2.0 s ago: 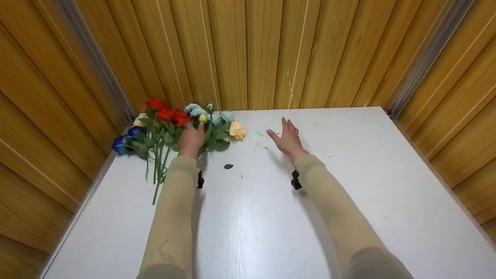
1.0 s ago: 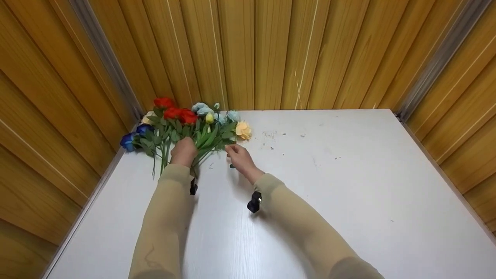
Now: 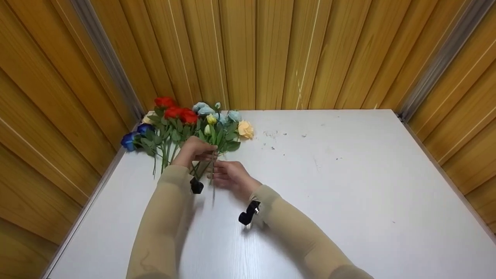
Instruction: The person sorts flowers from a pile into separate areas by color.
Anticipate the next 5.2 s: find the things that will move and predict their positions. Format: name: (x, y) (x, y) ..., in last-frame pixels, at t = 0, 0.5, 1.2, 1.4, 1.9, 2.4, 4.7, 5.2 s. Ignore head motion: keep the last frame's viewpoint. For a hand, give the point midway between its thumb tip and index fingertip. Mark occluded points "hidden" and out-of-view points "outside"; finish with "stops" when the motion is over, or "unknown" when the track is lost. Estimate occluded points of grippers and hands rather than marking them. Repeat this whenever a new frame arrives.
yellow tulip: (215, 147) (224, 139) (247, 138) (256, 135) (294, 125) (338, 120) (394, 143) (395, 143)
left hand: (221, 151) (232, 144) (252, 146) (249, 147) (207, 149) (203, 163) (210, 155) (211, 147)
right hand: (217, 166) (226, 165) (253, 170) (263, 167) (298, 153) (339, 147) (411, 166) (407, 156)

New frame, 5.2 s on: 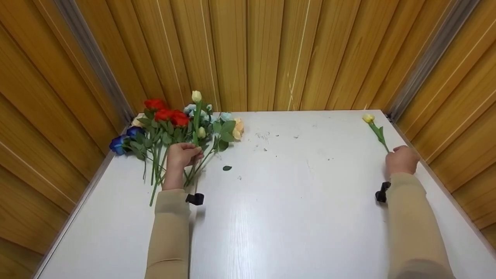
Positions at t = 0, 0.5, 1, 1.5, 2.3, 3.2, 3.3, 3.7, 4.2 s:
cream tulip: (196, 139) (205, 134) (224, 132) (247, 131) (270, 135) (280, 131) (285, 129) (308, 124) (344, 120)
left hand: (203, 150) (213, 147) (232, 146) (255, 146) (278, 152) (270, 150) (262, 149) (237, 146) (203, 146)
right hand: (396, 155) (363, 143) (315, 145) (289, 156) (274, 170) (286, 167) (292, 165) (313, 159) (347, 153)

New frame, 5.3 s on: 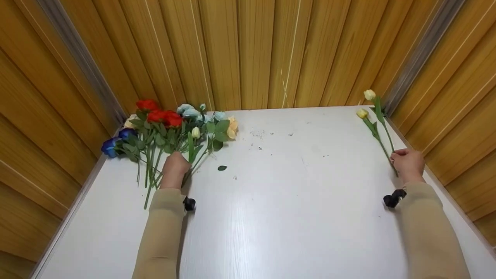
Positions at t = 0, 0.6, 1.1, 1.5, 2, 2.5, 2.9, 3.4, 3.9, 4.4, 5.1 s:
cream tulip: (387, 130) (375, 140) (373, 141) stops
cream tulip: (191, 155) (189, 158) (187, 161) (187, 163) (186, 159) (183, 154) (186, 150) (204, 146) (220, 142) (236, 141) (257, 142)
left hand: (191, 169) (189, 170) (190, 170) (191, 172) (194, 166) (190, 158) (193, 150) (211, 145) (228, 142) (243, 142) (265, 143)
right hand: (395, 157) (395, 163) (394, 164) (395, 165) (395, 165) (394, 160) (380, 149) (350, 143) (315, 150) (284, 162) (266, 167)

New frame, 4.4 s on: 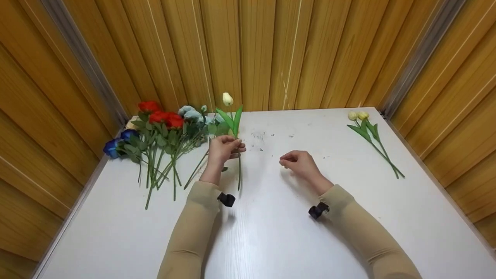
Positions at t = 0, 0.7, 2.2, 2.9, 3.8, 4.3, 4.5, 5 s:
cream tulip: (237, 140) (258, 142) (284, 139) (312, 135) (361, 133) (374, 134) (375, 137) (375, 141)
peach rose: (208, 150) (208, 150) (208, 150) (208, 150) (210, 150) (211, 149) (214, 149) (220, 146)
left hand: (244, 143) (266, 144) (249, 144) (209, 142) (208, 159) (211, 160) (214, 160) (223, 156)
right hand: (285, 163) (266, 168) (291, 161) (319, 154) (364, 148) (377, 148) (378, 150) (381, 155)

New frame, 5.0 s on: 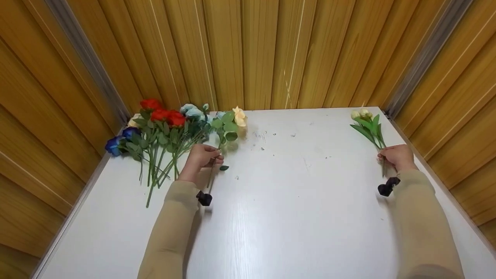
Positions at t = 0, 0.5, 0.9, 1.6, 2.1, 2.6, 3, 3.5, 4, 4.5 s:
peach rose: (220, 145) (224, 143) (224, 140) (233, 138) (251, 138) (267, 139) (269, 139) (266, 141) (271, 137) (299, 129)
left hand: (224, 155) (229, 150) (230, 148) (241, 144) (259, 146) (275, 149) (277, 151) (275, 153) (265, 148) (225, 140)
right hand: (384, 155) (391, 158) (391, 157) (349, 143) (312, 149) (291, 162) (279, 168) (273, 174) (280, 169) (306, 157)

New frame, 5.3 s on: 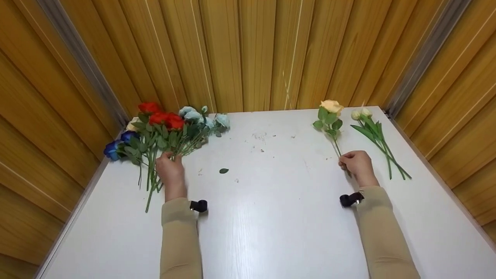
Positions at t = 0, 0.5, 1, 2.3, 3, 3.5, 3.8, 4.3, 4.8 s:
red rose: (171, 149) (172, 151) (171, 151) (175, 147) (200, 131) (223, 131) (240, 132) (255, 135) (256, 138)
left hand: (180, 156) (178, 166) (180, 167) (185, 151) (211, 144) (236, 148) (252, 153) (266, 159) (268, 160)
right hand: (344, 161) (349, 163) (349, 165) (351, 158) (327, 153) (301, 160) (280, 169) (267, 179) (268, 180)

